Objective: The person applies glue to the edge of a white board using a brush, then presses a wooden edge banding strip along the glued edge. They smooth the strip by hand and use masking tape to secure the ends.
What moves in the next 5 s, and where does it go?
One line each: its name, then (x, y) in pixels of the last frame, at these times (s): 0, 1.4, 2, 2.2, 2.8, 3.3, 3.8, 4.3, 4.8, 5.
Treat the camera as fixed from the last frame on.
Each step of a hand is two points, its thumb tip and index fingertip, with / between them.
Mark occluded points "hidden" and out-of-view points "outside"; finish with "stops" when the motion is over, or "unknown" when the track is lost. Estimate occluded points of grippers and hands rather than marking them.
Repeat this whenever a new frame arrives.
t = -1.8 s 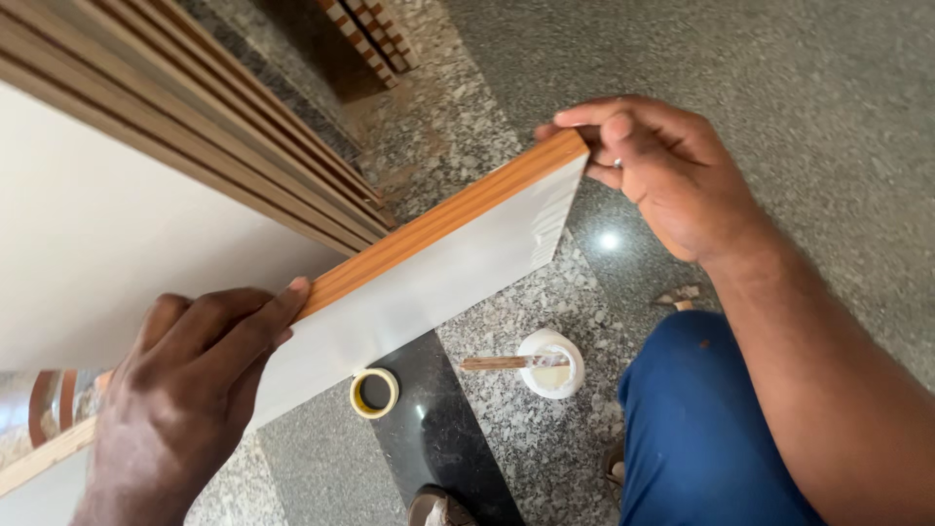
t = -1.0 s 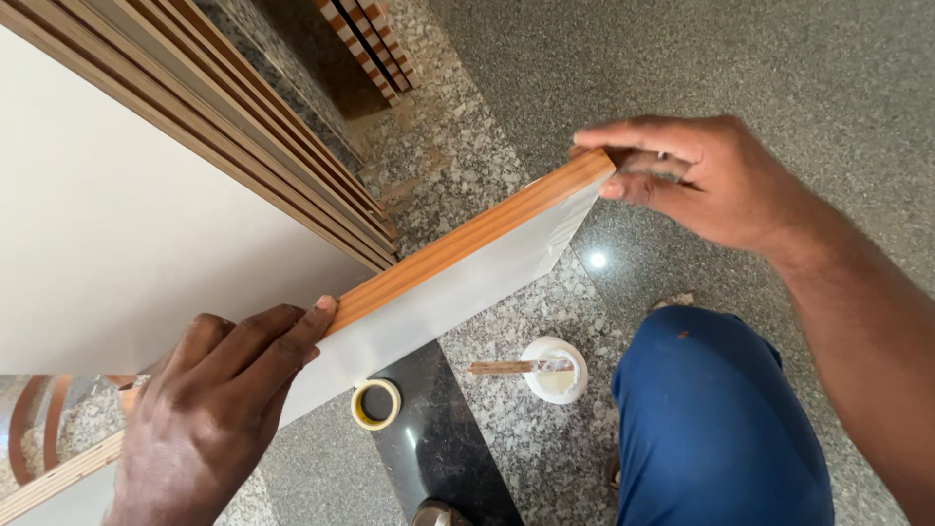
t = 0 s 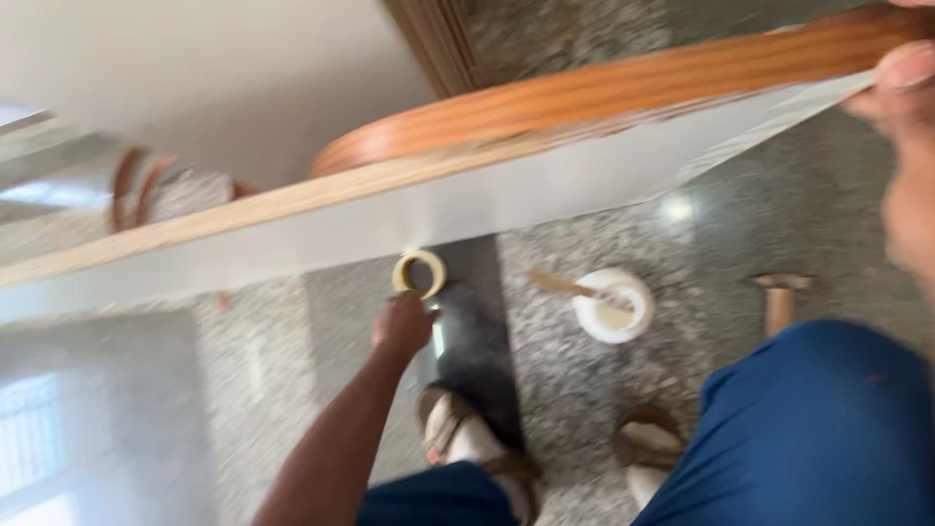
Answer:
white laminated plywood board: (394, 209) (415, 215) (423, 206) (417, 198) (410, 189) (402, 199) (400, 204) (409, 212) (380, 238) (398, 228)
wood-grain edge banding strip: (541, 102) (507, 144) (505, 123) (489, 114) (476, 72) (482, 94) (473, 105) (472, 143) (480, 198) (466, 176)
masking tape roll: (419, 275) (698, 231) (757, 220) (766, 197) (784, 173) (796, 177) (739, 165) (737, 185) (719, 205) (702, 184)
left hand: (441, 304)/(418, 298) (724, 317)/(706, 283) (786, 309)/(746, 281) (836, 266)/(777, 262) (906, 262)/(825, 216) (927, 294)/(843, 235) (792, 166)/(785, 206) (781, 188)/(794, 204) (753, 213)/(746, 250) (734, 194)/(737, 233)
right hand: (896, 64)/(873, 30) (832, 172)/(797, 139) (864, 138)/(840, 127) (904, 11)/outside (820, 27)/outside (934, 12)/(795, 15) outside (737, 9)/(745, 12) (725, 78)/(736, 104) (699, 88)/(724, 111)

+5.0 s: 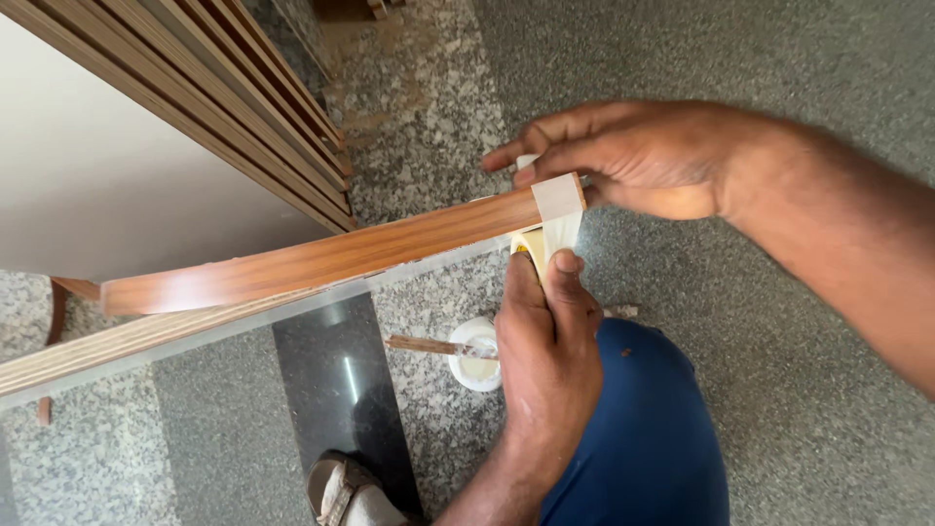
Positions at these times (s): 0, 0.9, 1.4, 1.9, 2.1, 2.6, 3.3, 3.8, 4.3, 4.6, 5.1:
white laminated plywood board: (278, 311) (229, 334) (236, 269) (256, 268) (246, 275) (220, 263) (185, 285) (184, 292) (262, 274) (247, 288) (265, 287)
wood-grain edge banding strip: (343, 256) (327, 263) (316, 141) (326, 141) (324, 149) (322, 104) (382, 79) (387, 135) (390, 153) (366, 160) (360, 151)
masking tape roll: (541, 251) (526, 223) (533, 160) (527, 170) (562, 206) (343, 359) (357, 329) stops
left hand: (565, 257)/(575, 286) (543, 209)/(560, 235) (529, 134)/(553, 168) (507, 135)/(547, 161) (529, 148)/(573, 178) (356, 361)/(350, 369) (64, 324)/outside (67, 327)/outside (63, 355)/outside (429, 349)/(444, 320) (470, 337)/(473, 320)
right hand: (528, 177)/(551, 192) (540, 185)/(533, 148) (513, 106)/(518, 70) (506, 126)/(516, 84) (502, 125)/(514, 87) (492, 106)/(496, 74) (518, 95)/(528, 70) (532, 156)/(536, 128) (620, 136)/(597, 96) (541, 166)/(564, 96) (489, 187)/(525, 106)

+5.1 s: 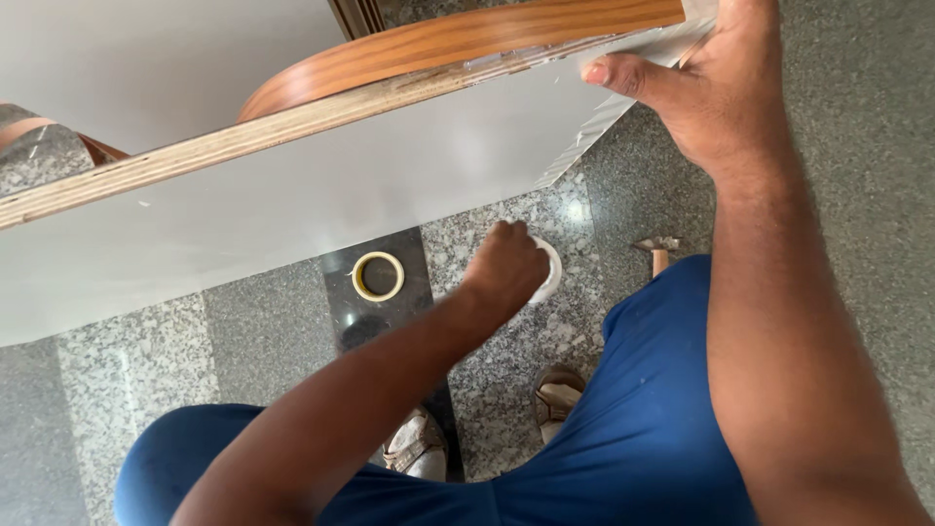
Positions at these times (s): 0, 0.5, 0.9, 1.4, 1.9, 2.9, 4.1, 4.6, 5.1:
white laminated plywood board: (321, 190) (321, 195) (302, 188) (307, 205) (262, 220) outside outside outside outside
wood-grain edge banding strip: (424, 44) (407, 35) (353, 30) (368, 29) (424, 47) outside stops
flat wooden glue spreader stick: (493, 279) (502, 284) (483, 307) (504, 307) (495, 325) outside outside outside outside
left hand: (509, 284)/(513, 266) (483, 290)/(481, 284) (455, 326)/(453, 312) (464, 328)/(469, 324) (479, 337)/(490, 332) outside outside outside outside
right hand: (595, 70)/outside (607, 73)/(630, 26) (607, 59)/(620, 35) (611, 62)/(621, 27) (576, 85)/outside outside outside outside outside

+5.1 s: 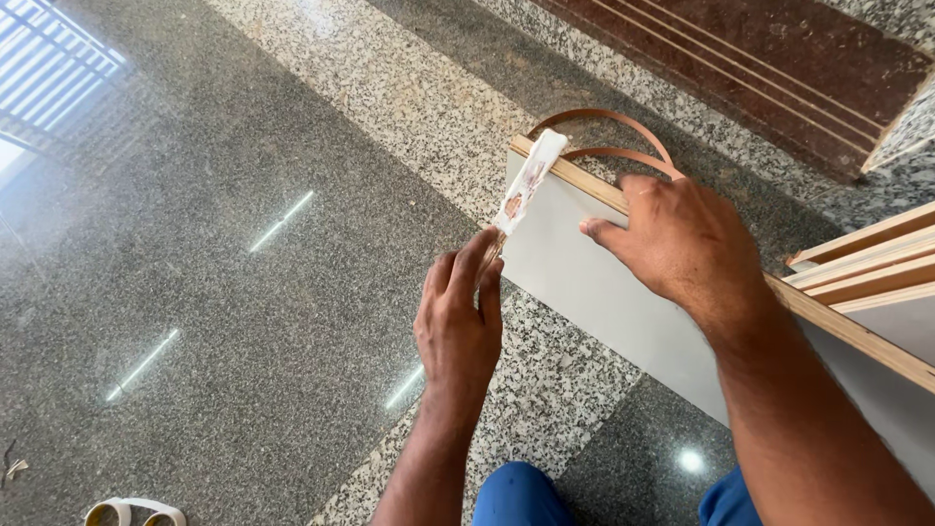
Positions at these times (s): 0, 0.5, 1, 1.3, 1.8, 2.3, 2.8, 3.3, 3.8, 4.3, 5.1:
white laminated plywood board: (657, 314) (660, 318) (658, 312) (627, 307) (637, 310) (724, 352) (667, 291) (680, 296) (675, 286) (669, 279) (643, 225)
flat wooden glue spreader stick: (520, 197) (523, 213) (479, 193) (481, 214) (505, 255) (527, 269) (551, 235) (556, 206) (559, 206) (552, 190) (614, 184)
left hand: (495, 265)/(489, 237) (477, 290)/(480, 261) (445, 264)/(442, 236) (461, 285)/(468, 260) (488, 294)/(508, 277) (493, 314)/(492, 290) (488, 281)/(500, 261) (535, 256)/(547, 241) (520, 264)/(526, 244) (503, 242)/(519, 232) (577, 235)/(579, 219)
right hand: (581, 231)/(630, 226) (583, 236)/(628, 233) (591, 243)/(638, 247) (584, 250)/(630, 239) (610, 276)/(639, 274) (599, 284)/(624, 272) (585, 242)/(622, 241) (648, 229)/(699, 222) (654, 245)/(702, 232) (648, 240)/(693, 225) (658, 173)/(694, 155)

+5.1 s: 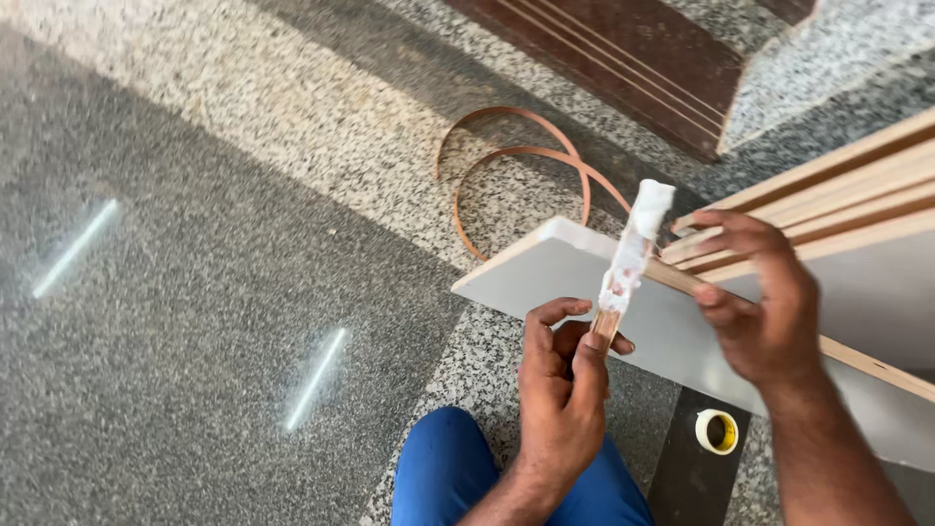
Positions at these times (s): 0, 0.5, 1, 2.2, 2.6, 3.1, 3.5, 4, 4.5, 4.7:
white laminated plywood board: (672, 333) (664, 334) (630, 337) (599, 340) (693, 352) (661, 339) (666, 321) (656, 305) (645, 310) (646, 309)
flat wooden glue spreader stick: (622, 275) (720, 259) (776, 300) (760, 284) (754, 267) (513, 276) (546, 259) (531, 273) (489, 245) (515, 238)
left hand: (592, 333)/(587, 309) (582, 325)/(556, 289) (531, 286)/(503, 227) (480, 299)/(498, 223) (677, 385)/(631, 321) (515, 357)/(507, 330) (527, 339)/(521, 299) (502, 355)/(498, 312) (464, 314)/(470, 273) (469, 307)/(482, 269)
right hand: (701, 297)/(701, 248) (715, 283)/(704, 264) (757, 288)/(779, 231) (757, 287)/(754, 272) (736, 292)/(735, 256) (671, 324)/(697, 228) (680, 308)/(737, 242) (673, 291)/(723, 235) (673, 301)/(722, 239) (669, 307)/(716, 248)

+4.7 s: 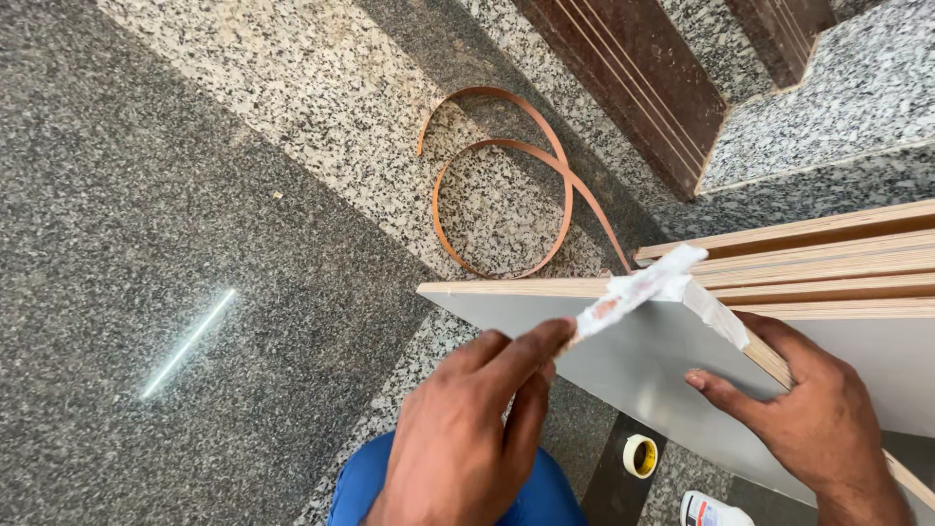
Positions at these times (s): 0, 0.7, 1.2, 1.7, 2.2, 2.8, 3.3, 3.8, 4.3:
white laminated plywood board: (657, 373) (673, 376) (660, 367) (657, 363) (657, 356) (661, 355) (661, 353) (655, 344) (654, 342)
flat wooden glue spreader stick: (617, 304) (689, 348) (617, 342) (577, 308) (551, 297) (595, 333) (538, 272) (507, 305) (509, 278)
left hand: (540, 378)/(558, 329) (592, 420)/(602, 376) (547, 414)/(554, 373) (519, 382)/(532, 340) (514, 359)/(526, 325) (530, 399)/(533, 356) (506, 360)/(512, 321) (486, 374)/(492, 336) (465, 334)/(475, 299)
right hand: (692, 380)/(734, 324) (696, 356)/(720, 334) (706, 351)/(735, 337) (704, 350)/(733, 340) (705, 343)/(730, 335) (711, 336)/(737, 319) stops

